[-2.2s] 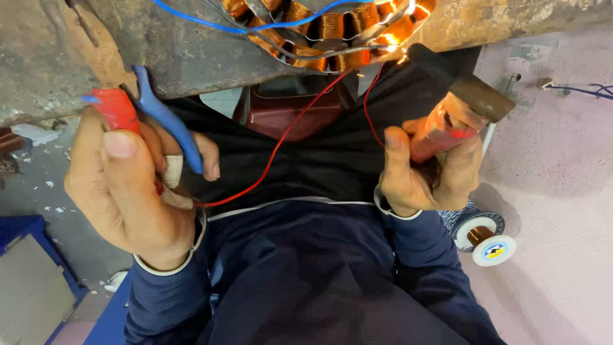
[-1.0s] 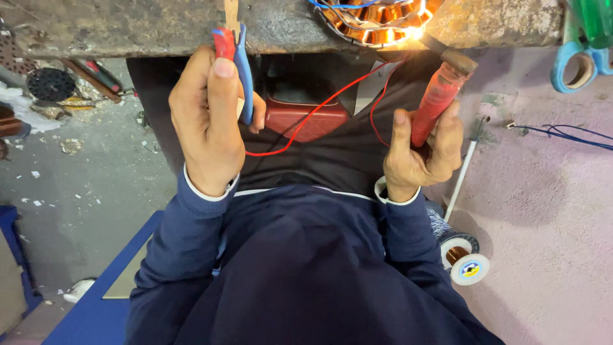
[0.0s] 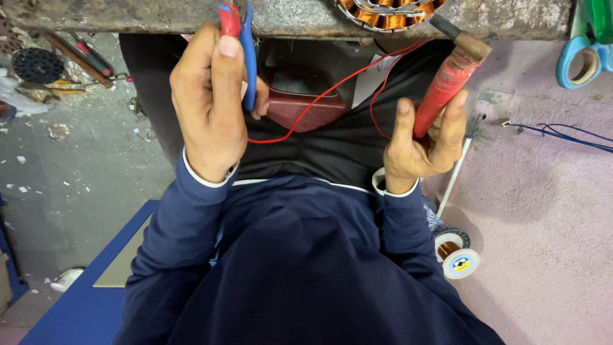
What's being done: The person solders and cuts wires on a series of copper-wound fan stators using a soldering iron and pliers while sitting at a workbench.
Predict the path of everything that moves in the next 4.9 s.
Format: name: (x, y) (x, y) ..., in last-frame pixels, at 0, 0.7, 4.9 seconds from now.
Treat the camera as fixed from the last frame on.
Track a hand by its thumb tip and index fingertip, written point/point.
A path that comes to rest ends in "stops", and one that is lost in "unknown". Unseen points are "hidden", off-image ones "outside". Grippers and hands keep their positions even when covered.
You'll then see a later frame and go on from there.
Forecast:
pliers with red and blue handles: (236, 17) (237, 20) (408, 81)
red-handled soldering iron: (446, 84) (466, 105) (423, 93)
left hand: (224, 41)/(242, 79) (227, 43)/(246, 76) outside
right hand: (406, 101)/(466, 95) (417, 111)/(487, 115) (379, 93)/(383, 92)

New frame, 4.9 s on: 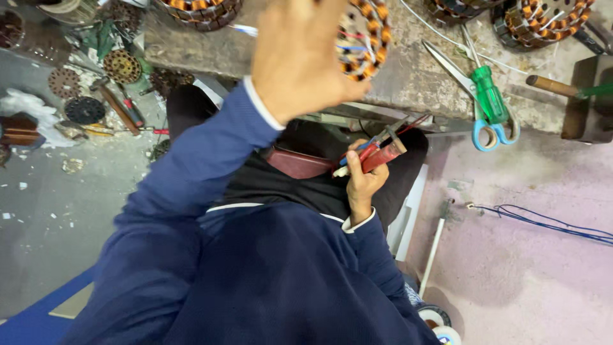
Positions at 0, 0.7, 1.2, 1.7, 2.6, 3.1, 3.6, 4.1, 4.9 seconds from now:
pliers with red and blue handles: (372, 147) (333, 151) (265, 116) (259, 106) (266, 103) (262, 97) stops
red-handled soldering iron: (382, 156) (359, 162) (338, 99) (329, 78) (382, 95) (466, 79) (459, 72) (470, 72) (461, 77)
copper-wound fan stator: (352, 36) (338, 69) stops
left hand: (363, 79)/outside (320, 192)/(302, 156) (273, 158)/(268, 149) (259, 126)/(260, 134) (269, 121)/(263, 129) (266, 116)/(259, 127) stops
right hand: (352, 152)/(355, 153) (323, 167)/(333, 149) (299, 113)/(299, 111) (294, 98)/(297, 97) (342, 115)/(369, 104) (451, 97)/(468, 81) (454, 91)/(460, 77) (464, 86)/(465, 78) (460, 95)/(464, 78)

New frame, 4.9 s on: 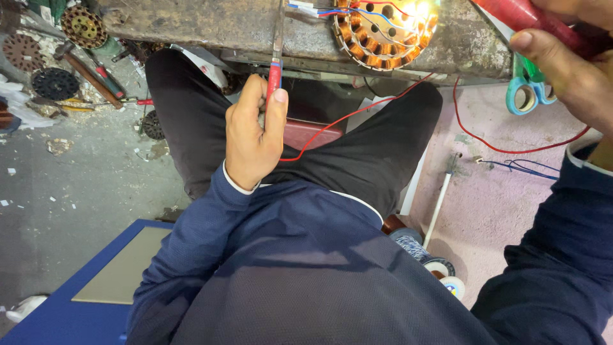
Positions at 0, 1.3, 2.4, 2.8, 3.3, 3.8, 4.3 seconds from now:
red-handled soldering iron: (532, 19) (460, 95) (451, 104) (441, 96) stops
right hand: (527, 45)/(534, 21) (432, 117)/(473, 107) (421, 125)/(462, 115) (416, 118)/(451, 107) stops

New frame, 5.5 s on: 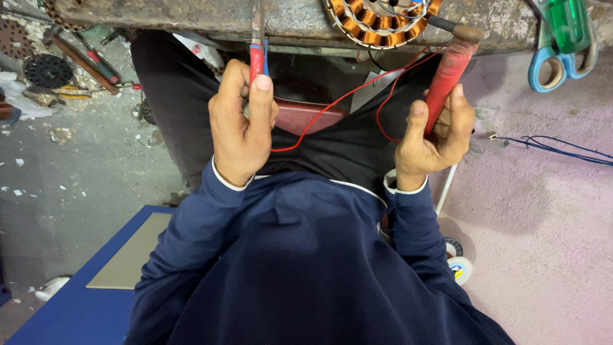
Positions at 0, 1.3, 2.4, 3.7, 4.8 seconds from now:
pliers with red and blue handles: (258, 46) (260, 46) (259, 47) (257, 56) (363, 108)
red-handled soldering iron: (447, 77) (451, 79) (446, 77) (445, 88) (388, 85)
copper-wound fan stator: (380, 11) (380, 11) (380, 11) (380, 11) outside
left hand: (264, 76)/(259, 97) (266, 76)/(260, 98) (264, 77)/(258, 100) (258, 89)/(268, 99) (445, 35)/outside
right hand: (418, 103)/(460, 89) (421, 105)/(464, 92) (418, 104)/(460, 89) (417, 110)/(461, 98) (366, 96)/(361, 99)

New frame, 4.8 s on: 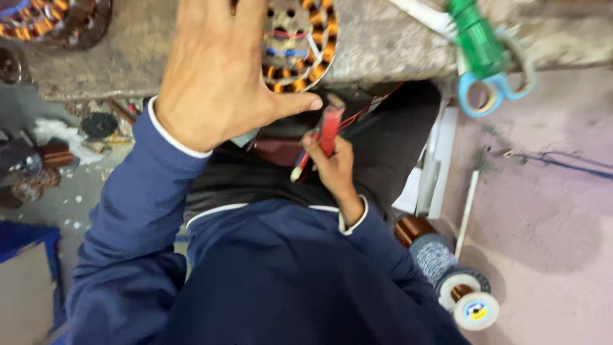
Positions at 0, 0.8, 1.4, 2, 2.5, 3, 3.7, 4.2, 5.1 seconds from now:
pliers with red and blue handles: (308, 151) (313, 127) (317, 134) (309, 142) (312, 143) (313, 155) (159, 156) (146, 144) (155, 125)
red-handled soldering iron: (329, 129) (332, 106) (339, 110) (331, 119) (337, 121) (349, 141) (216, 135) (181, 90) (304, 88)
copper-wound fan stator: (285, 34) outside outside hidden hidden hidden hidden hidden hidden
copper-wound fan stator: (38, 11) (38, 11) (38, 11) (105, 9) (143, 7) (266, 41) stops
left hand: (303, 99)/outside outside outside unknown
right hand: (308, 141)/(307, 143) (312, 116)/(309, 126) (318, 120)/(314, 130) (312, 129)/(307, 133) (316, 134)/(312, 135) (317, 150)/(315, 143) (182, 161)/(194, 142) (159, 127)/(187, 119) (282, 121)/(314, 100)

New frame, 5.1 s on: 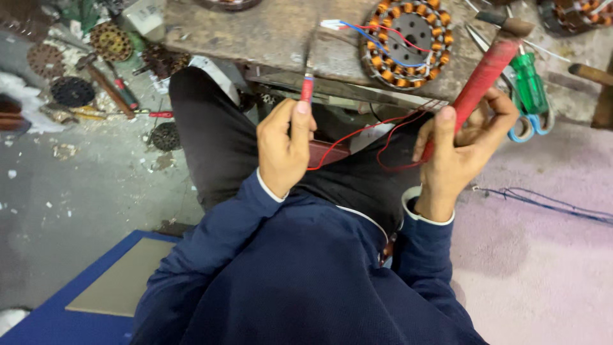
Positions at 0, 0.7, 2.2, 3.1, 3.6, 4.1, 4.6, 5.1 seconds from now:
red-handled soldering iron: (479, 84) (473, 101) (477, 103) (464, 103) (478, 112) (454, 116) (449, 121) (454, 118)
right hand: (443, 107)/(475, 96) (456, 121)/(489, 100) (457, 125)/(489, 111) (445, 126)/(475, 111) (455, 134)/(486, 122) (436, 135)/(468, 118) (433, 141)/(464, 125) (436, 137)/(468, 122)

